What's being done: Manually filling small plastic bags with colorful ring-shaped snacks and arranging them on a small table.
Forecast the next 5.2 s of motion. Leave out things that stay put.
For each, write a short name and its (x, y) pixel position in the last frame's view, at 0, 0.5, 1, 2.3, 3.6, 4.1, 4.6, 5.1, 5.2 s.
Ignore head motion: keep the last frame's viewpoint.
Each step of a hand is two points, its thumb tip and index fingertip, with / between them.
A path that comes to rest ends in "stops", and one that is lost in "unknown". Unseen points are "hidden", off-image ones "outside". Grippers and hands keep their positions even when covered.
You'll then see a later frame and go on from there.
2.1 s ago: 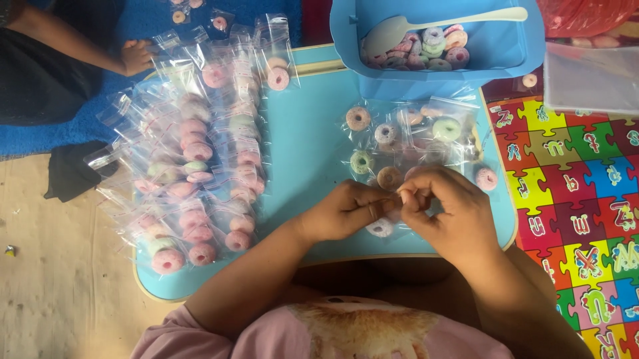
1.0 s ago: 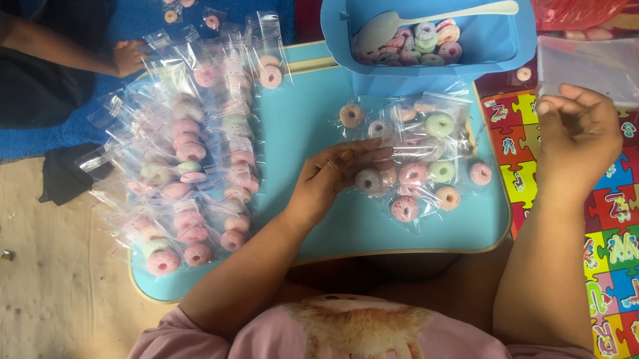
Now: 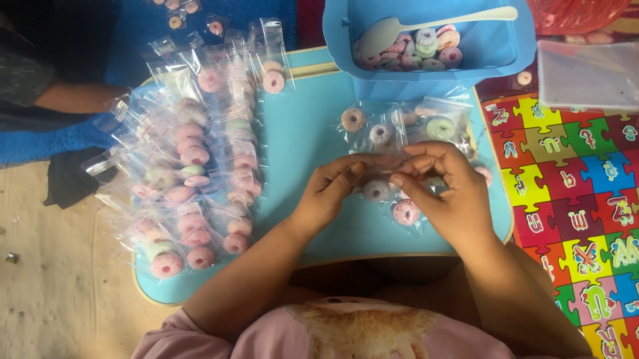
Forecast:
clear bag with white ring snack: (376, 183) (381, 185) (382, 184) (387, 187) (531, 130) (477, 143) stops
left hand: (365, 159)/(390, 151) (372, 174)/(381, 159) (371, 173)/(381, 161) (376, 180)/(388, 166) (328, 148)/(324, 123) (331, 148)/(328, 124) (324, 143)/(310, 119) (315, 146)/(299, 114) (316, 146)/(299, 115)
right hand: (392, 178)/(407, 151) (403, 177)/(413, 153) (407, 180)/(410, 166) (403, 200)/(417, 153) (561, 132)/(577, 117) (524, 126)/(521, 121) (306, 152)/(296, 126) (287, 84)/(281, 80) (285, 89)/(282, 82)

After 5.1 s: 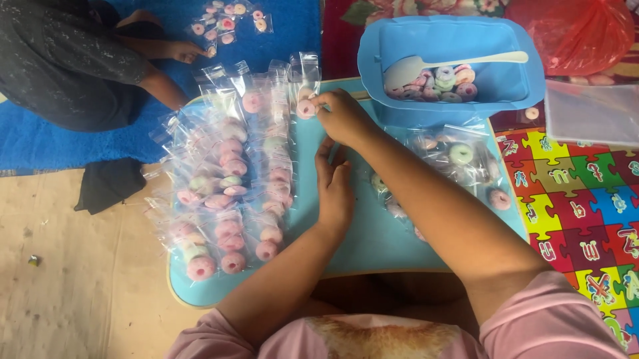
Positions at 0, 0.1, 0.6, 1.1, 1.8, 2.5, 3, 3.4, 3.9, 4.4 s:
clear bag with pink ring snack: (307, 106) (306, 106) (390, 161) (405, 181) (402, 197) (405, 199) (408, 199) (414, 202) (414, 203) (418, 212)
left hand: (347, 162)/(333, 134) (347, 162)/(332, 135) (333, 149)/(364, 132) (408, 186)/(410, 164) (398, 184)/(403, 163) (399, 179)/(405, 167) (395, 175)/(405, 169) (396, 183)/(401, 181) (406, 194)/(407, 193) (416, 212)/(423, 198)
right hand: (319, 108)/(313, 104) (319, 112)/(315, 106) (425, 175)/(411, 164) (422, 190)/(434, 170) (426, 195)/(433, 177) (438, 183)/(452, 166) (441, 180)/(442, 174) (446, 176)/(441, 172) (447, 181)/(442, 175) (430, 191)/(433, 189)

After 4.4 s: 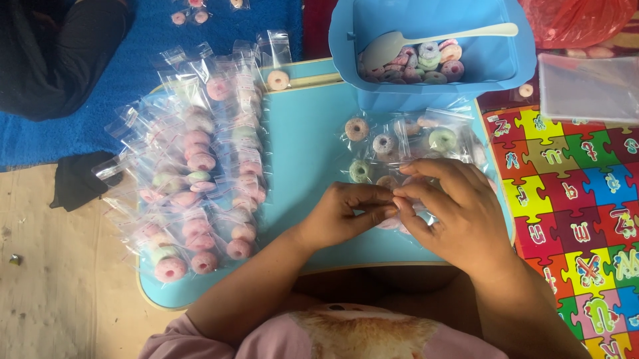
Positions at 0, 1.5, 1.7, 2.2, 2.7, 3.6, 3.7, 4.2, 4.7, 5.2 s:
clear bag with pink ring snack: (389, 215) (371, 189) (371, 188) (372, 189) (372, 188) (371, 188) (371, 188) (371, 188) (376, 191) (375, 192)
left hand: (389, 213)/(397, 198) (359, 172)/(368, 165) (357, 172)/(367, 165) (358, 172)/(369, 166) (358, 172)/(369, 165) (359, 173)/(369, 164) (358, 172)/(369, 165) (360, 168)/(371, 161) (364, 169)/(375, 160) (366, 177)/(371, 166)
right hand: (401, 192)/(404, 191) (536, 129)/(552, 121) (544, 121)/(537, 121) (559, 120)/(555, 112) (592, 117)/(570, 103) (574, 141)/(601, 108) (591, 113)/(638, 105) (387, 193)/(404, 163) (397, 186)/(407, 168) (402, 187)/(407, 172)

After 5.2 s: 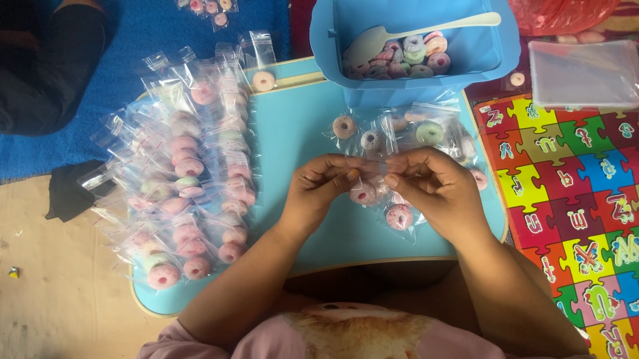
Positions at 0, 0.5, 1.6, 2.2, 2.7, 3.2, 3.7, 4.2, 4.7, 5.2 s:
clear bag with pink ring snack: (364, 187) (365, 190) (367, 187) (371, 190) (371, 189) (370, 189) (370, 191) (375, 198) (378, 196) (452, 136)
left hand: (354, 173)/(360, 162) (348, 173)/(362, 159) (360, 176)/(364, 157) (367, 192)/(367, 179) (363, 184)/(364, 183) (364, 182)/(373, 171) (364, 183)/(367, 176) (373, 188)/(372, 187) (370, 185)/(368, 185) (319, 151)/(325, 134)
right hand: (391, 181)/(395, 166) (395, 181)/(385, 175) (402, 181)/(399, 147) (383, 190)/(391, 157) (392, 188)/(393, 168) (391, 187)/(393, 173) (379, 199)/(384, 175) (391, 192)/(393, 188) (404, 189)/(404, 184) (487, 133)/(485, 125)

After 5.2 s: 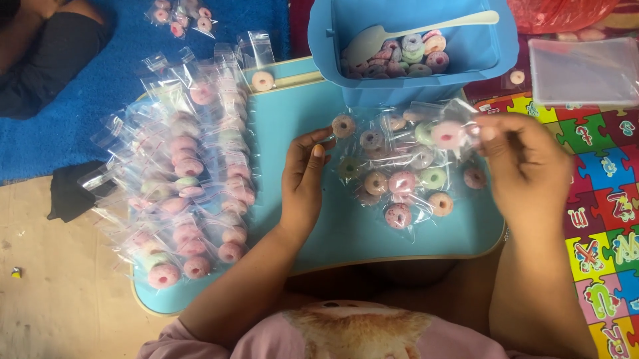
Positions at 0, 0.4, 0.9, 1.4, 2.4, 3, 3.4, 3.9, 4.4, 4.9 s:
clear bag with pink ring snack: (451, 134) (399, 129) stops
clear bag with peach ring snack: (263, 77) (263, 77) (263, 77) (259, 80) (340, 160) (368, 182) (366, 180) (375, 196) (378, 222) (378, 217)
left hand: (320, 150)/(325, 133) (319, 150)/(326, 135) (316, 149)/(323, 134) (284, 141)/(292, 128) (286, 141)/(317, 119) (352, 172)/(359, 155) (346, 162)/(357, 150) (356, 170)/(366, 173) (376, 203)/(384, 198) (376, 209)/(387, 202)
right hand: (486, 131)/(484, 122) (427, 147)/(425, 132) (355, 173)/(345, 151) (277, 96)/(268, 73) (375, 166)/(360, 154) (391, 180)/(391, 172) (395, 178)/(393, 169) (398, 179)/(410, 168) (385, 185)/(386, 186) (389, 195)/(392, 198)

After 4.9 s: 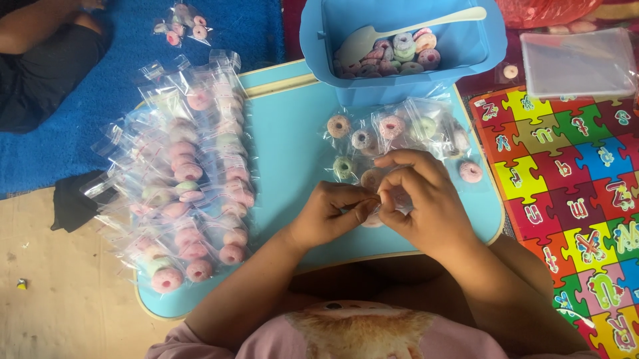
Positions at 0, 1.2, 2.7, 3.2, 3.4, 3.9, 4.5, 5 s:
clear bag with peach ring snack: (372, 213) (358, 184) (369, 188) (370, 196) stops
left hand: (372, 205)/(383, 198) (336, 163)/(357, 156) (361, 180)/(365, 166) (350, 174)/(365, 167) (350, 172)/(365, 166) (345, 172)/(366, 164) (359, 181)/(368, 165) (367, 192)/(370, 169)
right hand: (384, 191)/(386, 193) (524, 126)/(516, 112) (387, 184)/(390, 161) (392, 183)/(386, 171) (397, 182)/(388, 179) (396, 183)/(385, 179) (386, 193)/(399, 156) (390, 191)/(399, 164)

